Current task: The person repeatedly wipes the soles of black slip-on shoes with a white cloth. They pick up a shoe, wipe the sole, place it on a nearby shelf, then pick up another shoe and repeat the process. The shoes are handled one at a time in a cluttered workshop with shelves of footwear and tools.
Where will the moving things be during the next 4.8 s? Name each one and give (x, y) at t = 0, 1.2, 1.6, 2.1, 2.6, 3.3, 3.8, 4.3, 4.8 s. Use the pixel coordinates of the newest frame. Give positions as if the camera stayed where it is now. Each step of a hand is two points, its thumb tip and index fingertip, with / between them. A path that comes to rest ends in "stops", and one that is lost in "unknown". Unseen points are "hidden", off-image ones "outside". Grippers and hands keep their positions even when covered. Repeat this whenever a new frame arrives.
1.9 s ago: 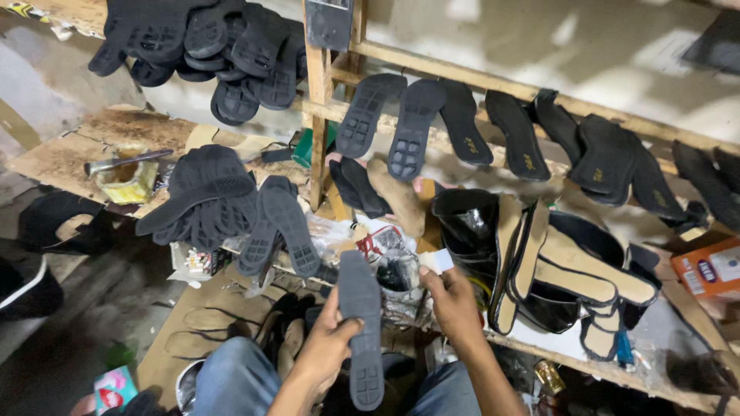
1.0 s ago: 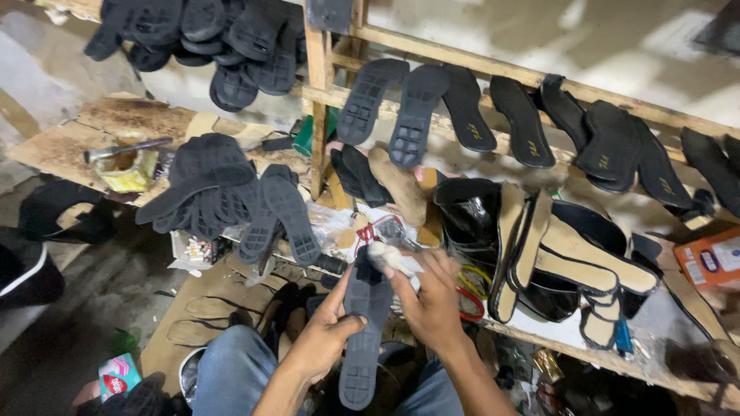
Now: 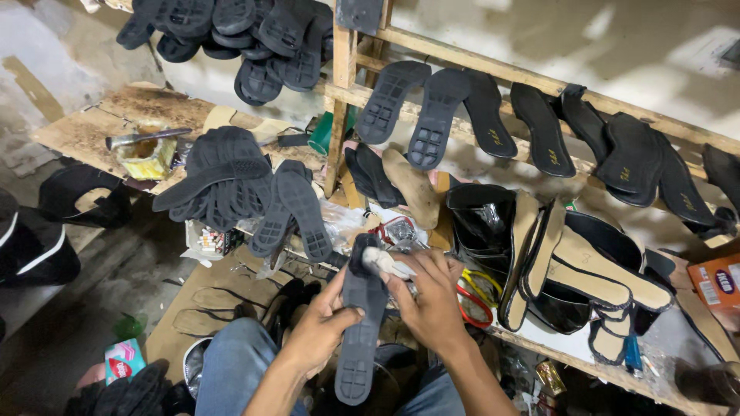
white cloth wad: (385, 262) (374, 281) (381, 261) (371, 286) (349, 323) (347, 327) (371, 262) (338, 316) (361, 287)
black rubber sole: (361, 319) (356, 316) (345, 307) (351, 292) (339, 274) (330, 277) (347, 285) (334, 286) (343, 283)
left hand: (360, 315)/(356, 262) (359, 308)/(360, 266) (337, 288)/(351, 263) (316, 269)/(361, 261) (294, 262)/(337, 242) (265, 260)/(330, 237) (282, 269)/(349, 253) (273, 267)/(335, 250) (298, 266)/(342, 248)
right hand: (387, 279)/(390, 259) (370, 295)/(368, 278) (377, 277)/(379, 265) (364, 299)/(363, 289) (349, 340)/(346, 319) (350, 346)/(346, 325) (378, 283)/(379, 259) (344, 339)/(341, 315) (360, 303)/(365, 282)

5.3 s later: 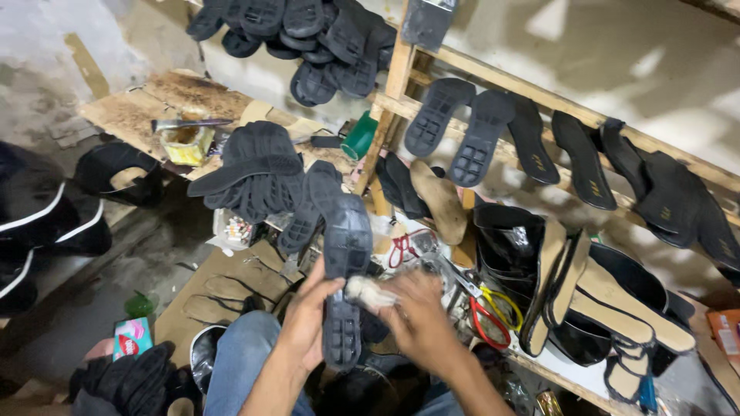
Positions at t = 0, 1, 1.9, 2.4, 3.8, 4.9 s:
white cloth wad: (369, 292) (474, 248) (440, 305) (469, 282) (406, 275) (403, 281)
black rubber sole: (345, 280) (392, 287) (301, 5) (303, 16) stops
black rubber sole: (325, 188) (325, 188) (325, 188) (329, 206) (389, 314) (378, 322)
left hand: (339, 284)/(340, 243) (340, 298)/(345, 265) (312, 36)/outside (357, 248)/(336, 207) (392, 321)/(381, 262) (379, 322)/(371, 264)
right hand: (384, 305)/(378, 283) (443, 292)/(460, 263) (436, 331)/(443, 309) (456, 286)/(459, 281) (405, 293)/(410, 273) (400, 299)/(405, 279)

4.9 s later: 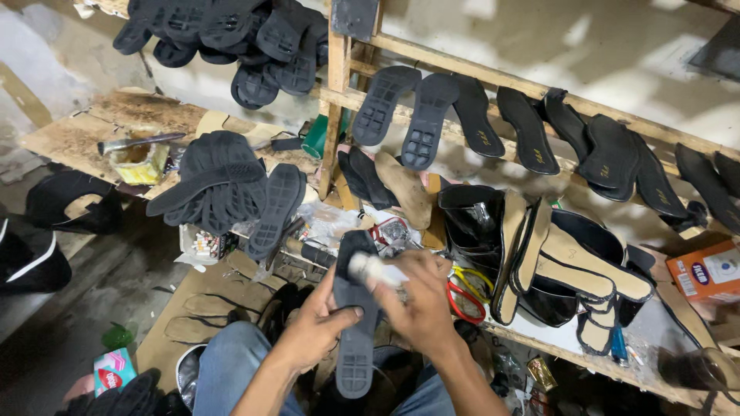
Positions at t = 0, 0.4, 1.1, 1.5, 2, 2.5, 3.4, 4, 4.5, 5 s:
white cloth wad: (375, 270) (375, 263) (383, 252) (358, 299) (336, 325) (353, 324) (342, 292) (316, 364) (387, 243) (323, 313)
black rubber sole: (355, 314) (350, 310) (347, 304) (344, 282) (334, 271) (313, 271) (335, 287) (316, 284) (338, 312) (294, 279)
left hand: (360, 315)/(347, 259) (355, 310)/(349, 256) (333, 290)/(355, 268) (303, 272)/(347, 261) (290, 261)/(336, 246) (263, 257)/(312, 235) (280, 265)/(342, 252) (261, 266)/(313, 246) (340, 310)/(338, 252) (290, 279)/(275, 237)
right hand: (374, 289)/(376, 269) (373, 286)/(376, 267) (382, 268)/(386, 252) (352, 316)/(352, 299) (350, 347)/(339, 323) (375, 344)/(346, 327) (351, 313)/(345, 288) (344, 370)/(319, 351) (389, 256)/(391, 241) (343, 328)/(331, 306)

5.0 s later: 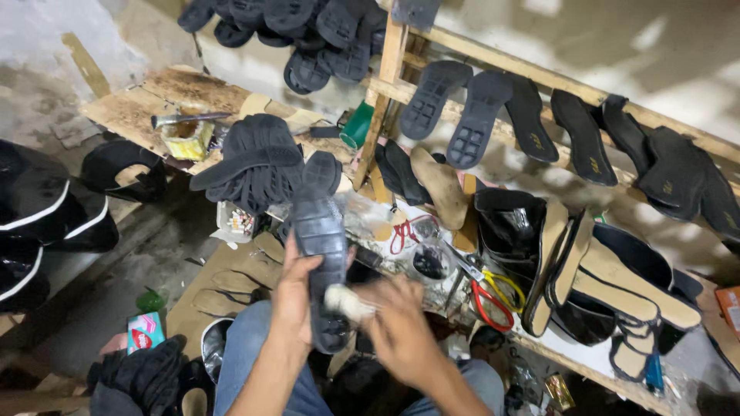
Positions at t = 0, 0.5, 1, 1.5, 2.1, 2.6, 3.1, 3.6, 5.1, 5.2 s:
white cloth wad: (348, 303) (383, 316) (389, 330) (458, 259) (450, 246) (462, 256) (397, 241) (416, 250) (374, 291) (366, 300)
black rubber sole: (323, 266) (228, 205) (311, 2) (332, 32) stops
black rubber sole: (320, 176) (320, 176) (320, 176) (320, 176) (320, 194) (340, 227) (393, 282) (390, 285) (360, 277) (362, 274)
left hand: (318, 265)/(307, 223) (250, 212)/(219, 178) (290, 30)/outside (317, 215)/(302, 190) (310, 225)/(301, 209) (343, 243)/(341, 215) (378, 281)/(373, 234) (374, 290)/(368, 241) (328, 247)/(371, 247) (325, 248)/(369, 247)
right hand: (367, 319)/(357, 297) (383, 324)/(382, 312) (390, 339)/(391, 324) (453, 269)/(460, 260) (443, 255)/(455, 245) (452, 262)/(461, 262) (401, 261)/(404, 241) (408, 257)/(417, 245) (370, 313)/(367, 297) (367, 316)/(365, 299)

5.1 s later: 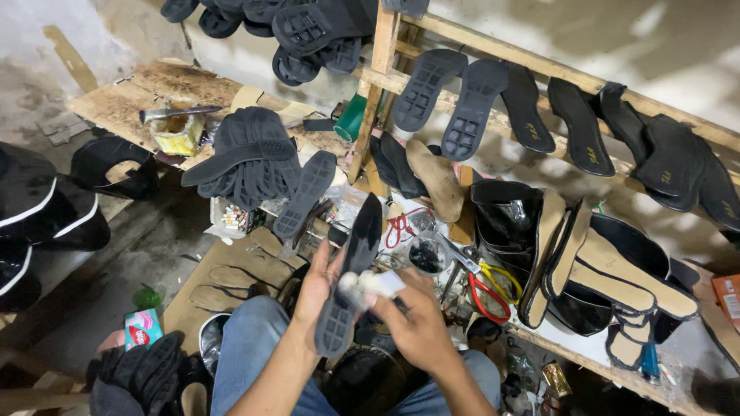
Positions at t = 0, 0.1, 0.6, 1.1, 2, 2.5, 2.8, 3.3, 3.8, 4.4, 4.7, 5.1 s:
white cloth wad: (370, 285) (362, 295) (351, 301) (344, 305) (360, 305) (392, 245) (361, 273) (347, 299) (377, 269) (338, 318) (371, 284) (388, 287)
black rubber sole: (350, 275) (353, 270) (346, 266) (346, 264) (341, 267) (346, 273) (348, 278) (338, 270) (357, 285) (330, 262) (304, 242) (192, 152)
left hand: (324, 242)/(367, 241) (321, 242)/(365, 241) (317, 237)/(358, 231) (311, 233)/(358, 228) (298, 232)/(359, 222) (301, 237)/(359, 224) (307, 238)/(363, 227) (323, 242)/(347, 230) (339, 256)/(364, 222) (319, 239)/(318, 207) (300, 231)/(301, 210) (230, 185)/(188, 142)
right hand: (366, 308)/(364, 291) (363, 310)/(361, 293) (362, 319)/(357, 298) (358, 319)/(348, 297) (369, 314)/(370, 292) (390, 273)/(392, 252) (372, 285)/(371, 262) (360, 325)/(356, 300) (379, 286)/(380, 268) (362, 336)/(342, 308) (373, 296)/(364, 277) (395, 294)/(385, 285)

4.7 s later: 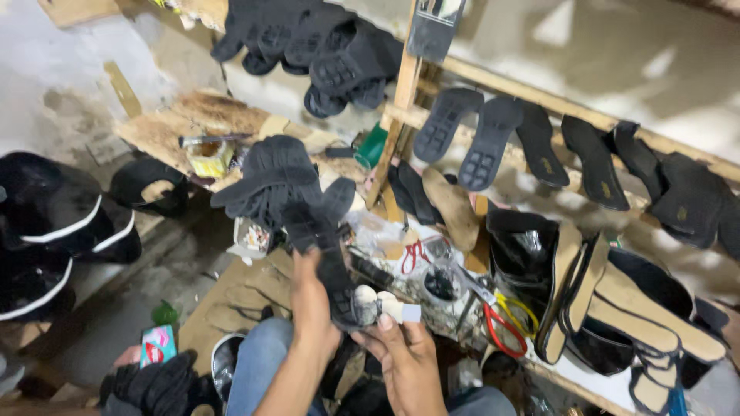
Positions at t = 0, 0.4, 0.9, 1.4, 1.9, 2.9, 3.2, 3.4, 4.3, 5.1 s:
white cloth wad: (384, 309) (400, 312) (409, 330) (462, 277) (453, 262) (438, 265) (441, 275) (433, 278) (434, 262) (382, 321)
black rubber sole: (321, 263) (229, 176) (299, 21) (300, 36) (300, 36) (300, 36) (300, 36) (300, 36) (300, 36) hidden
black rubber sole: (334, 202) (334, 202) (334, 202) (325, 216) (342, 249) (397, 313) (394, 316) (393, 311) (384, 325) (374, 280)
left hand: (317, 253)/(319, 232) (257, 206)/(221, 166) (291, 53)/(246, 12) (317, 247)/(299, 225) (345, 267)/(347, 241) (402, 322)/(400, 273) (400, 321)/(394, 269) (396, 317)/(392, 265) (377, 320)/(396, 275) (342, 261)/(381, 251)
right hand: (386, 321)/(378, 301) (407, 321)/(398, 310) (415, 339)/(408, 326) (458, 283)/(465, 275) (450, 274)/(459, 264) (434, 284)/(441, 267) (433, 283)/(441, 269) (427, 287)/(434, 271) (433, 278)/(435, 264) (383, 343)/(382, 321)

